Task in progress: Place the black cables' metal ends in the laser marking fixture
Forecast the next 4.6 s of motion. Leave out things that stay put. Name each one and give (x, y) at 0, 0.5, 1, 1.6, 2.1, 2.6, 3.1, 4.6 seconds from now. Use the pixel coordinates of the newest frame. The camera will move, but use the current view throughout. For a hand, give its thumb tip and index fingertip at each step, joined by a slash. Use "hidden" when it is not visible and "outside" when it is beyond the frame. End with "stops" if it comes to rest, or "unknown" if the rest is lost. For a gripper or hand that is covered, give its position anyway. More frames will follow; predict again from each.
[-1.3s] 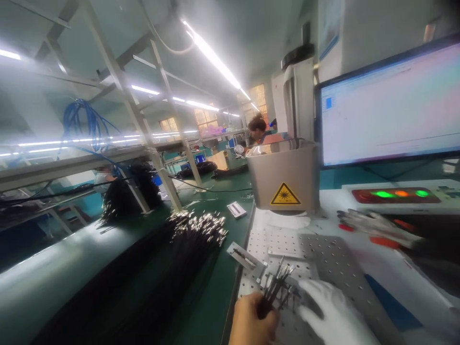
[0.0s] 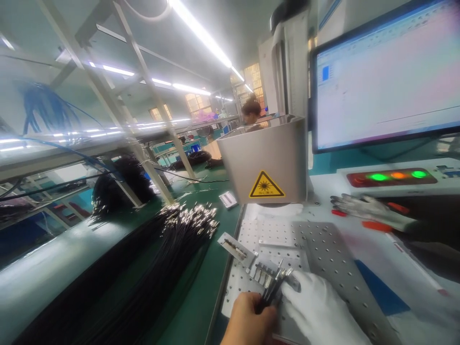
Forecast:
small bunch of black cables with metal ends: (267, 297) (264, 287) (257, 299) (262, 305) (255, 297) (263, 303) (263, 299) (268, 296)
left hand: (278, 308)/(269, 313) (267, 298)/(265, 310) (259, 312)/(251, 320) (264, 319)/(258, 329) (260, 306)/(253, 317) (255, 301)/(251, 305) (256, 305)/(253, 313) (266, 292)/(265, 307)
right hand: (296, 299)/(285, 288) (291, 298)/(283, 288) (292, 298)/(283, 288) (295, 299)/(282, 290) (289, 298)/(276, 286) (292, 298)/(278, 286) (291, 298)/(276, 285) (291, 302)/(273, 281)

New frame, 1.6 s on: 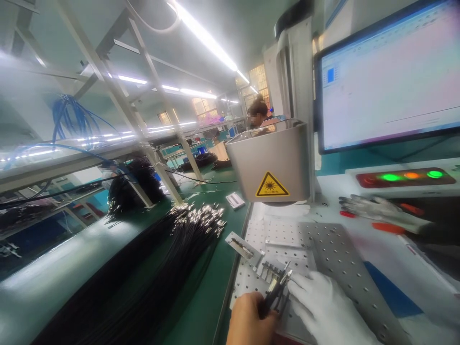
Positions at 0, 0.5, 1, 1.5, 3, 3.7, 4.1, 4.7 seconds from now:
small bunch of black cables with metal ends: (269, 301) (262, 293) (270, 299) (270, 295) (275, 293) (266, 294) (269, 294) (270, 296)
left hand: (271, 314)/(265, 323) (267, 302)/(260, 312) (263, 297)/(258, 301) (263, 301)/(260, 307) (273, 289)/(272, 303) (252, 285)/(250, 286) (254, 293)/(256, 297) (257, 296)/(259, 299)
right hand: (302, 297)/(289, 288) (296, 296)/(283, 284) (299, 296)/(285, 284) (298, 296)/(283, 282) (298, 300)/(280, 279) (299, 299)/(275, 277) (300, 302)/(276, 276) (295, 299)/(269, 270)

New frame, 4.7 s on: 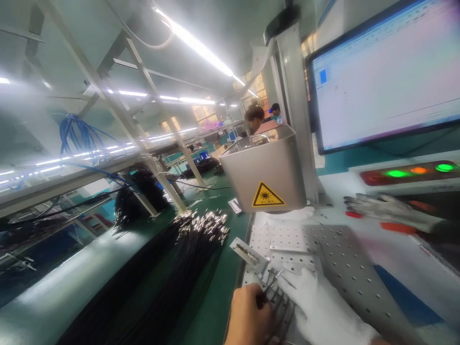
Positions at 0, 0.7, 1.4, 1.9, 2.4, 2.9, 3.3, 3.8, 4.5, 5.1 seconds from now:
left hand: (264, 308)/(266, 311) (271, 296)/(271, 306) (267, 294)/(265, 305) (259, 291)/(256, 291) (270, 290)/(267, 287) (271, 288)/(267, 284) (268, 294)/(266, 296) (269, 290)/(266, 299) (269, 284)/(272, 294) (246, 298)/(250, 313)

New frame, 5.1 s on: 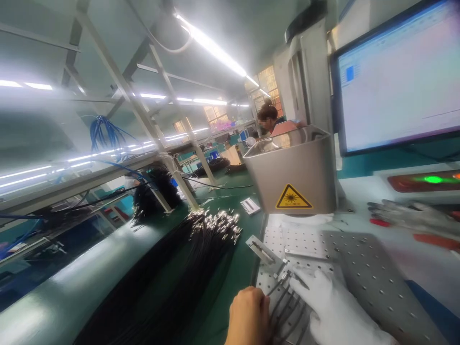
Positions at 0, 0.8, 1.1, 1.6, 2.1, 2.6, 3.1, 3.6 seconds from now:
small bunch of black cables with metal ends: (286, 305) (288, 305) (289, 306) (293, 305) (294, 306) (295, 309) (302, 305) (300, 298)
left hand: (260, 298)/(264, 313) (261, 298)/(265, 310) (264, 299)/(266, 310) (275, 307)/(286, 290) (273, 300)/(288, 292) (274, 298)/(285, 296) (297, 309)/(305, 297) (322, 320)/(324, 309)
right hand: (323, 315)/(287, 278) (321, 315)/(288, 276) (317, 314)/(286, 275) (315, 292)/(284, 267) (291, 264)/(292, 267) (291, 263)/(292, 267) (309, 269)/(304, 277) (311, 261)/(310, 273)

